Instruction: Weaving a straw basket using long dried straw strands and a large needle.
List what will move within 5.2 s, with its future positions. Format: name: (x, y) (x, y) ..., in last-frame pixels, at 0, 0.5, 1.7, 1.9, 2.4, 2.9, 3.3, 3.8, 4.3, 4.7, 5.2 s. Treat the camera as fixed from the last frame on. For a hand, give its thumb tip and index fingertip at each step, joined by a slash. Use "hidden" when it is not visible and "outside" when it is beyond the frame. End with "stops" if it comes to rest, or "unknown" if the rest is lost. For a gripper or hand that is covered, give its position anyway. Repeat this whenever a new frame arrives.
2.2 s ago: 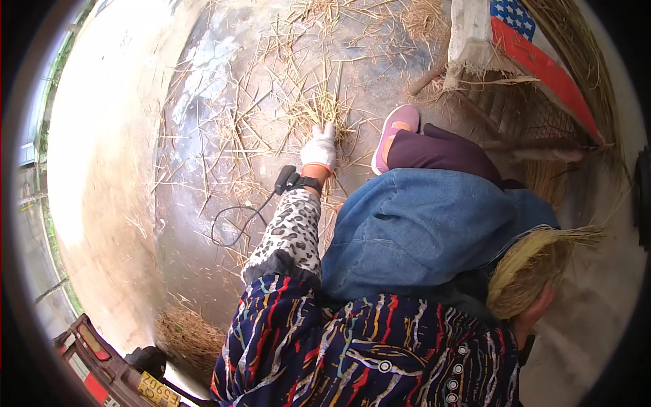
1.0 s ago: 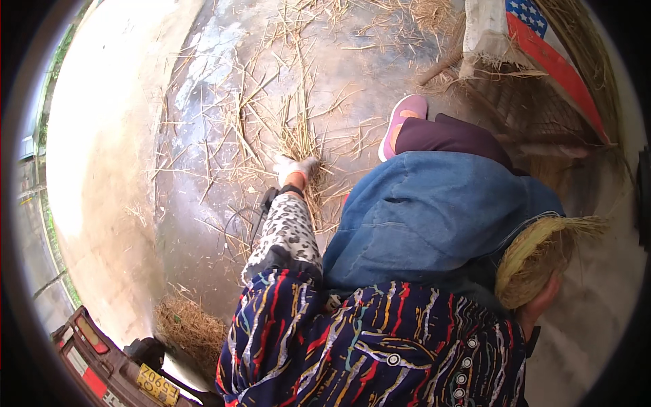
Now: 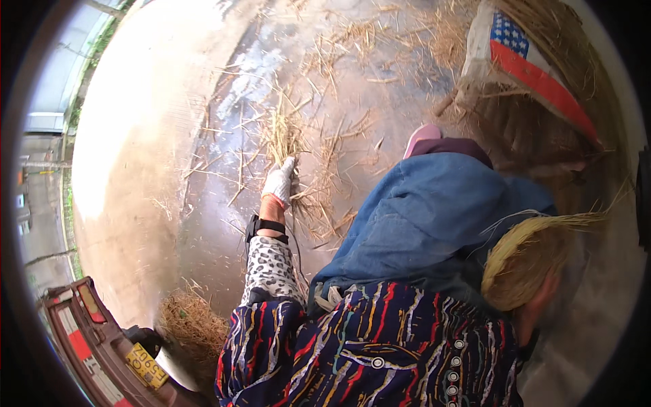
partly woven straw basket: (523, 263) (512, 260) (484, 272) stops
handful of loose straw scraps: (282, 142) (283, 82) (244, 100) (251, 84) (184, 89) (218, 68) (219, 98) (208, 102) (343, 70) (340, 123) hidden
bundle of long straw strands: hidden hidden outside (419, 56) (431, 35) (359, 86) (381, 70) (468, 16) (395, 77) (408, 71) (475, 35)
left hand: (292, 158)/(296, 165) (285, 119)/(286, 112) (255, 110)/(255, 105) (261, 90)/(268, 90) (173, 86)/(185, 85) (224, 68)/(247, 62) (207, 94)/(225, 95) (209, 107)/(221, 105) (343, 84)/(346, 72) (361, 126)/(362, 118) (293, 118)/(282, 105)
right hand: (535, 277)/(553, 263) (551, 197)/(544, 184) outside (400, 25)/(398, 39) (402, 14)/(395, 46) (333, 37)/(323, 57) (375, 9)/(370, 43) outside/(445, 21) (378, 31)/(348, 58) (383, 9)/(377, 48) outside/(465, 8)

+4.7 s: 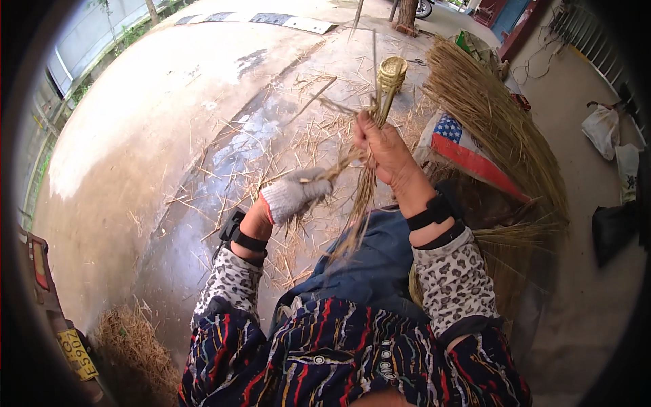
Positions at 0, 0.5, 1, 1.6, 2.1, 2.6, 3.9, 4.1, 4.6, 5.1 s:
bundle of long straw strands: (371, 153) (424, 131) (375, 150) (379, 151) (374, 154) (333, 137) (353, 179) (348, 170) (366, 168) (328, 151)
left hand: (332, 191)/(334, 189) (278, 186)/(272, 173) (321, 122)/(320, 99) (368, 139)/(367, 120) (391, 176)/(390, 155) (346, 146)/(344, 158) (340, 110)/(360, 85) (354, 118)/(363, 77) (352, 177)/(355, 116) (302, 153)/(306, 144)
right hand: (363, 108)/(354, 135) (434, 89)/(420, 111) (367, 115)/(362, 142) (356, 131)/(353, 128) (383, 112)/(370, 129) (381, 122)/(384, 124) (314, 161)/(315, 163) (331, 156)/(319, 153) (324, 161)/(331, 146) (323, 152)/(328, 155)

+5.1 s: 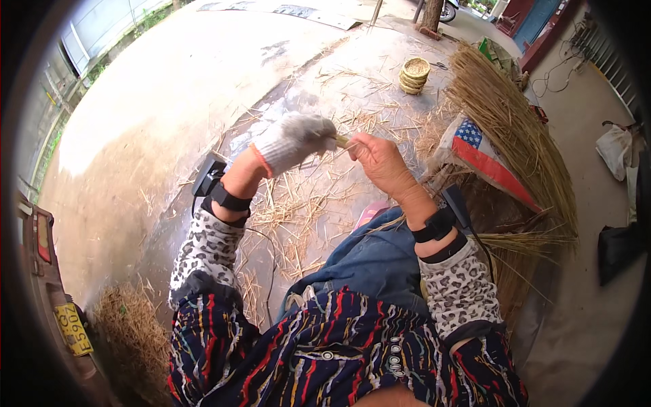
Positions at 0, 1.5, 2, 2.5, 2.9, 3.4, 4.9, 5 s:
partly woven straw basket: (424, 289) (424, 289) (424, 289) (424, 289) (463, 273) (456, 264) (444, 275) (444, 275)
bundle of long straw strands: (351, 146) (497, 144) (528, 289) (470, 302) (470, 284) (461, 288) (523, 256) (524, 255)
left hand: (326, 145)/(330, 137) (349, 123)/(353, 115) (468, 218)/(485, 206) (454, 269)/(454, 260) (457, 239)/(455, 232) (470, 202)/(472, 185) (470, 217)/(464, 218) (471, 218)/(465, 217)
right hand: (346, 146)/(350, 150) (547, 90)/(542, 94) (531, 271)/(529, 268) (469, 274)/(459, 277) (472, 280)/(469, 278) (457, 285)/(458, 283) (479, 239)/(477, 240) (478, 239)/(476, 240)

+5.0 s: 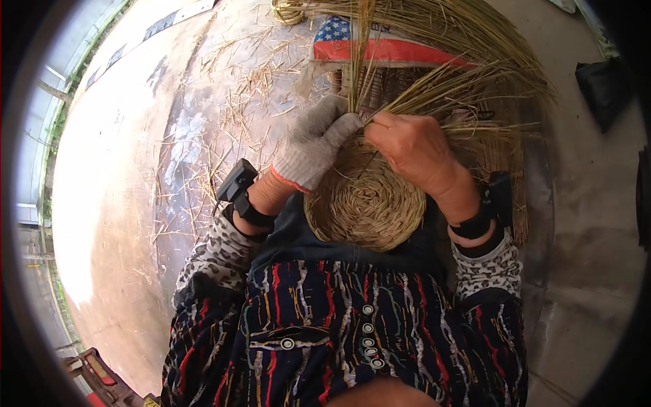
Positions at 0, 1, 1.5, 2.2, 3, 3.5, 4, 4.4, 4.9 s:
partly woven straw basket: (364, 195) (365, 197) (365, 192) (365, 196) (374, 187) (379, 193) (382, 197) (379, 197) (372, 201)
bundle of long straw strands: (453, 130) (429, 135) (423, 153) (462, 152) hidden hidden hidden hidden hidden
large metal needle: hidden hidden hidden hidden (403, 115) (399, 123) (388, 121) (392, 121) (387, 125)
left hand: (355, 120)/(351, 123) (361, 141)/(358, 139) (362, 151)/(366, 138) (366, 152)/(363, 143) (330, 104)/(340, 88) (349, 141)/(347, 150) (364, 190)/(365, 178) (340, 178)/(354, 160) (285, 111)/(274, 100)
right hand: (381, 138)/(378, 140) (394, 142)/(395, 141) (418, 155)/(416, 147) (386, 156)/(401, 147) (405, 143)/(412, 148) (406, 151)/(411, 154) (384, 152)/(395, 151) (375, 156)/(396, 151) (373, 163)/(396, 159)

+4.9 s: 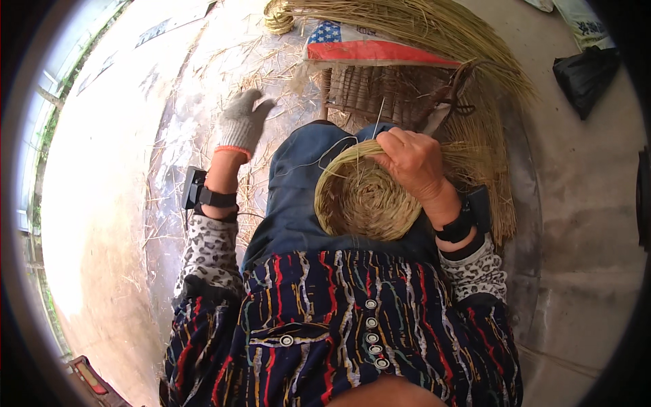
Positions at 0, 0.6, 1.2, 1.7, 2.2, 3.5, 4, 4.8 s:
large metal needle: (379, 116) (300, 43) (225, 107) (172, 132) hidden hidden hidden hidden
left hand: (280, 107)/(270, 98) (308, 58)/(326, 66) (220, 98)/(231, 111) (197, 113)/(204, 134) (427, 81)/(443, 61) (338, 166)/(342, 156) (353, 162)/(355, 148) (341, 98)/(340, 91)
right hand: (368, 153)/(389, 148) (367, 155)/(389, 148) (371, 143)/(380, 133) (386, 144)/(396, 141) (375, 146)/(386, 146) (384, 142)/(393, 142) (382, 142)/(395, 143) (371, 155)/(382, 151)

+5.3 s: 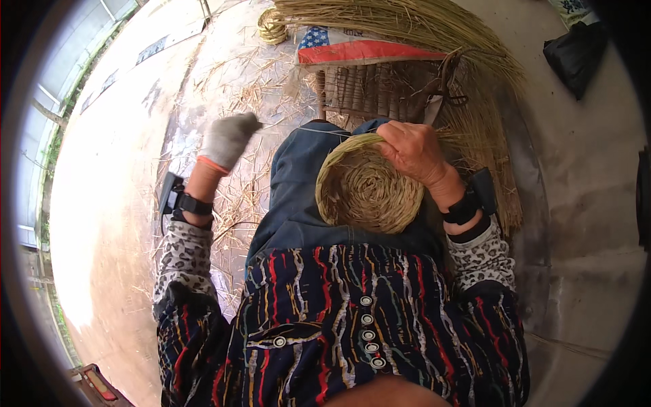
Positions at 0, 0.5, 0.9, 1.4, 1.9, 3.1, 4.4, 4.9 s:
partly woven straw basket: (369, 185) (370, 184) (366, 179) (362, 167) (371, 176) (377, 179) (372, 186) (374, 187)
large metal needle: (259, 126) (209, 130) (258, 52) (394, 229) (332, 129) hidden (313, 83) (289, 131)
left hand: (254, 128)/(252, 127) (235, 114)/(242, 137) (250, 58)/(254, 75) (411, 221)/(419, 209) (322, 136)/(316, 124) (345, 158)/(345, 151) (288, 43)/(303, 56) (284, 114)/(284, 126)

